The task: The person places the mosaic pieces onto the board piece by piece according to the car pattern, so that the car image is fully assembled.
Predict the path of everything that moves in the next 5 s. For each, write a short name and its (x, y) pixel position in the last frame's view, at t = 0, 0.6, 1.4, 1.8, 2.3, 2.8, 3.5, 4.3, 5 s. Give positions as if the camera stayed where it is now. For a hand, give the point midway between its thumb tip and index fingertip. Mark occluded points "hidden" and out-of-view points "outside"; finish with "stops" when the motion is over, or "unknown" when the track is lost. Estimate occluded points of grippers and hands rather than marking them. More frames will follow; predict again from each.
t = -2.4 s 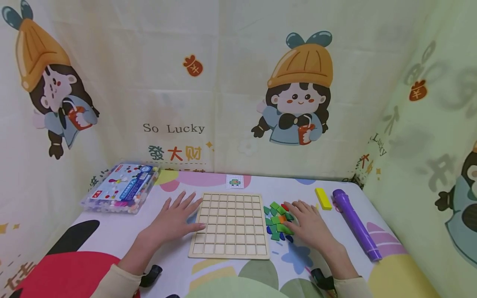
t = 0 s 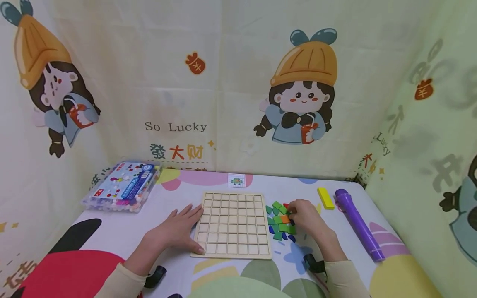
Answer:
dark green quarter-circle tile: (290, 214) (291, 213) hidden hidden hidden hidden (284, 207) (253, 206) (231, 209)
right hand: (289, 217) (290, 217) (291, 216) (290, 216) (291, 217) (294, 220) (284, 211) (253, 210) (228, 213)

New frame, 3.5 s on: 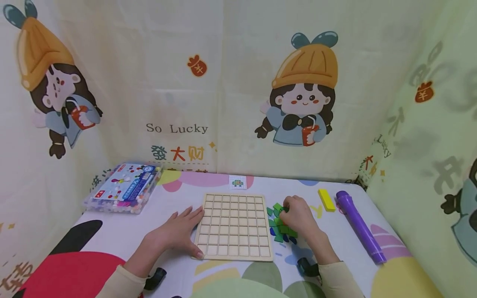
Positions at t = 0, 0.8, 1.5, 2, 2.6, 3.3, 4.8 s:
dark green quarter-circle tile: (285, 209) (254, 208) (232, 210) (226, 212) stops
right hand: (285, 213) (254, 211) (229, 214) (225, 215) (226, 214) (228, 214) (278, 203)

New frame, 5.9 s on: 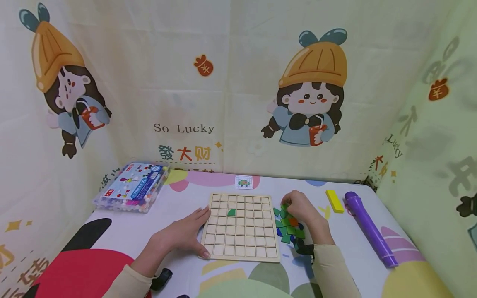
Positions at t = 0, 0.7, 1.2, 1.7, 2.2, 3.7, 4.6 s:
light green square tile: (285, 207) (283, 206) (269, 205) (253, 208) (241, 212) stops
right hand: (286, 209) (284, 207) (270, 205) (254, 209) (243, 211) (263, 209) (291, 212)

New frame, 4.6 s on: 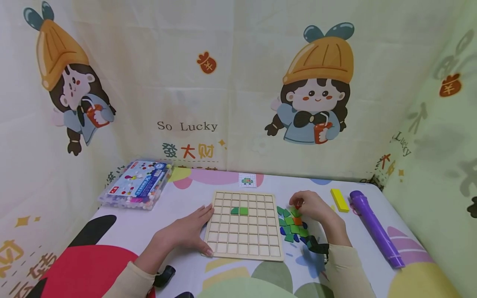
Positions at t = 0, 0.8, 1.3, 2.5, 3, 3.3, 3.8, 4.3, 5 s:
dark green quarter-circle tile: (286, 213) (286, 212) (285, 211) (264, 206) (253, 209) stops
right hand: (294, 211) (286, 212) (286, 215) (264, 208) (253, 210) (252, 212) (254, 212) (272, 206) (280, 212)

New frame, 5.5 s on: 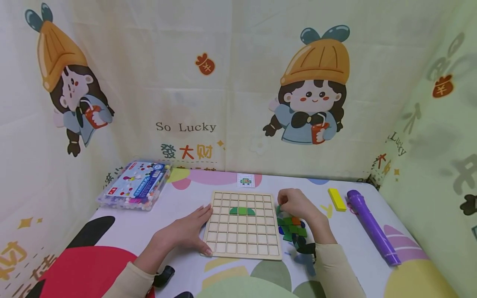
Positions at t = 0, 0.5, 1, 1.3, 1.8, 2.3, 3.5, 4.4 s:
dark green quarter-circle tile: (279, 209) (267, 211) (251, 212) (241, 213) (225, 215) stops
right hand: (282, 209) (268, 212) (252, 213) (244, 213) (226, 215) (224, 218) (223, 222) (261, 207)

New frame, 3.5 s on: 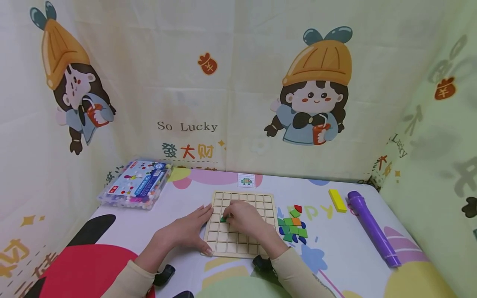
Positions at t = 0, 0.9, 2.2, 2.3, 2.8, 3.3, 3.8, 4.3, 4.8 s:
light green square tile: (294, 213) hidden (293, 213) (294, 213) (294, 212) (295, 212) (292, 212) (275, 207) (257, 209)
right hand: (224, 222) (262, 207) (293, 215) (293, 215) (295, 215) (295, 216) (293, 213) (275, 208) (256, 210)

